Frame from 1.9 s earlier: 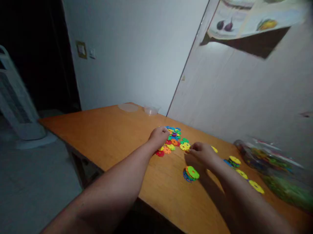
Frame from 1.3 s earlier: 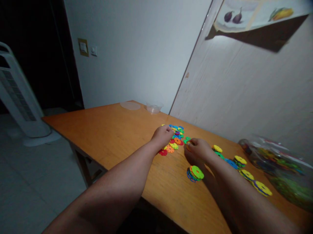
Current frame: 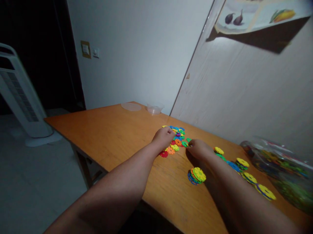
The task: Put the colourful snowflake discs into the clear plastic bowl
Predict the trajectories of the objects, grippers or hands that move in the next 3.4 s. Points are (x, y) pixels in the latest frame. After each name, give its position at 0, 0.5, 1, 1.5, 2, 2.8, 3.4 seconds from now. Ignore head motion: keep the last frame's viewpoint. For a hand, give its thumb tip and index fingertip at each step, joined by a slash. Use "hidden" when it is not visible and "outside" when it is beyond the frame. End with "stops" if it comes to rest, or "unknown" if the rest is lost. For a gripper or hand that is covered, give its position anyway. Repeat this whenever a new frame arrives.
yellow snowflake disc: (193, 147) (194, 149) (199, 174) (199, 174) (199, 174) hidden hidden
yellow snowflake disc: (192, 152) (192, 152) (192, 152) (196, 153) (199, 155) (199, 172) (198, 174)
left hand: (173, 134)/(172, 137) (174, 134)/(172, 137) (173, 134)/(172, 138) (174, 134)/(172, 137) (175, 134)/(174, 138) (189, 167)/(192, 166) (191, 162)/(191, 159)
right hand: (188, 148)/(189, 148) (197, 147)/(198, 152) (204, 158)/(205, 164) (188, 152)/(192, 155) (197, 157)/(201, 158) (192, 180)/(196, 173) (193, 178)/(195, 176)

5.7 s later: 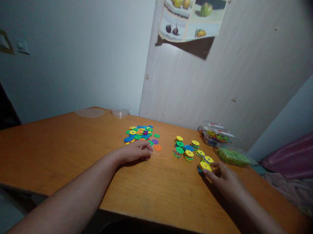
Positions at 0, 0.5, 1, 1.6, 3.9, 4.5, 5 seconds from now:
left hand: (152, 154)/(151, 153) (146, 143)/(145, 142) (139, 138)/(140, 138) (139, 141)/(141, 139) (157, 148)/(160, 146) (154, 147)/(151, 145) (153, 143)/(152, 142)

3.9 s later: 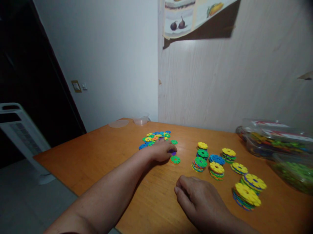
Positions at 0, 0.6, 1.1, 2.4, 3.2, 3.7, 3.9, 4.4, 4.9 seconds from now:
purple snowflake disc: (174, 153) (168, 153) (170, 151) (176, 165) stops
orange snowflake disc: hidden hidden hidden hidden hidden (155, 138) (157, 139) (162, 142) (169, 146)
left hand: (173, 156)/(176, 154) (169, 155)/(167, 153) (169, 151)/(168, 149) (174, 162)/(175, 164) (159, 145)/(161, 144) (158, 144)/(155, 134) (162, 144)/(158, 135) (156, 146)/(158, 145) (166, 145)/(167, 146)
right hand: (180, 189)/(181, 195) (181, 191)/(181, 196) (181, 192)/(181, 196) (185, 177)/(181, 168) (186, 178)/(182, 170) (183, 177)/(181, 171) stops

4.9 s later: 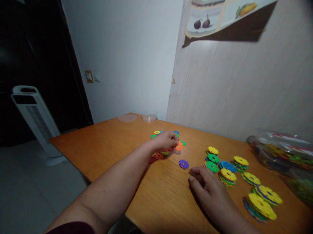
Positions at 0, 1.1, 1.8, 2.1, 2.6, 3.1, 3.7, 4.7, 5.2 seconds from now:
orange snowflake disc: (179, 146) (184, 164) (184, 164) (184, 164) (184, 164) hidden hidden hidden hidden
left hand: (177, 145)/(177, 146) (162, 142)/(163, 138) (166, 142)/(165, 143) (167, 134)/(166, 136) (182, 155)/(181, 158) unknown
right hand: (193, 178)/(190, 174) (192, 178)/(190, 176) (192, 179)/(190, 176) (192, 179)/(190, 177) (193, 179)/(190, 177) (195, 179)/(191, 174) (196, 181)/(192, 164) (194, 180)/(191, 167) (194, 180)/(189, 169)

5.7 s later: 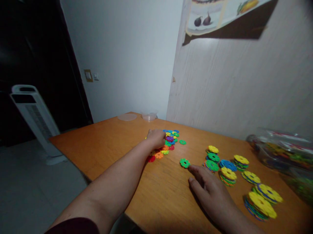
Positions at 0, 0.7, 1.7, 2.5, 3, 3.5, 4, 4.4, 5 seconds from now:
lime green snowflake disc: hidden (166, 142) hidden hidden hidden (169, 140) (187, 161) stops
right hand: (193, 178)/(189, 169) (193, 178)/(188, 169) (195, 179)/(192, 177) (198, 180)/(192, 167) (195, 178)/(191, 170) (195, 175)/(192, 168) (196, 176)/(193, 167) (196, 177)/(193, 168) (195, 177)/(192, 170)

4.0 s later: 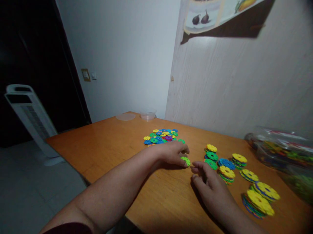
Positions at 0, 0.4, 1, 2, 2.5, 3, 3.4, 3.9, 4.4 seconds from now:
orange snowflake disc: (164, 148) (164, 148) (164, 148) (164, 148) (164, 148) (167, 147) (182, 154) (184, 160) (184, 160)

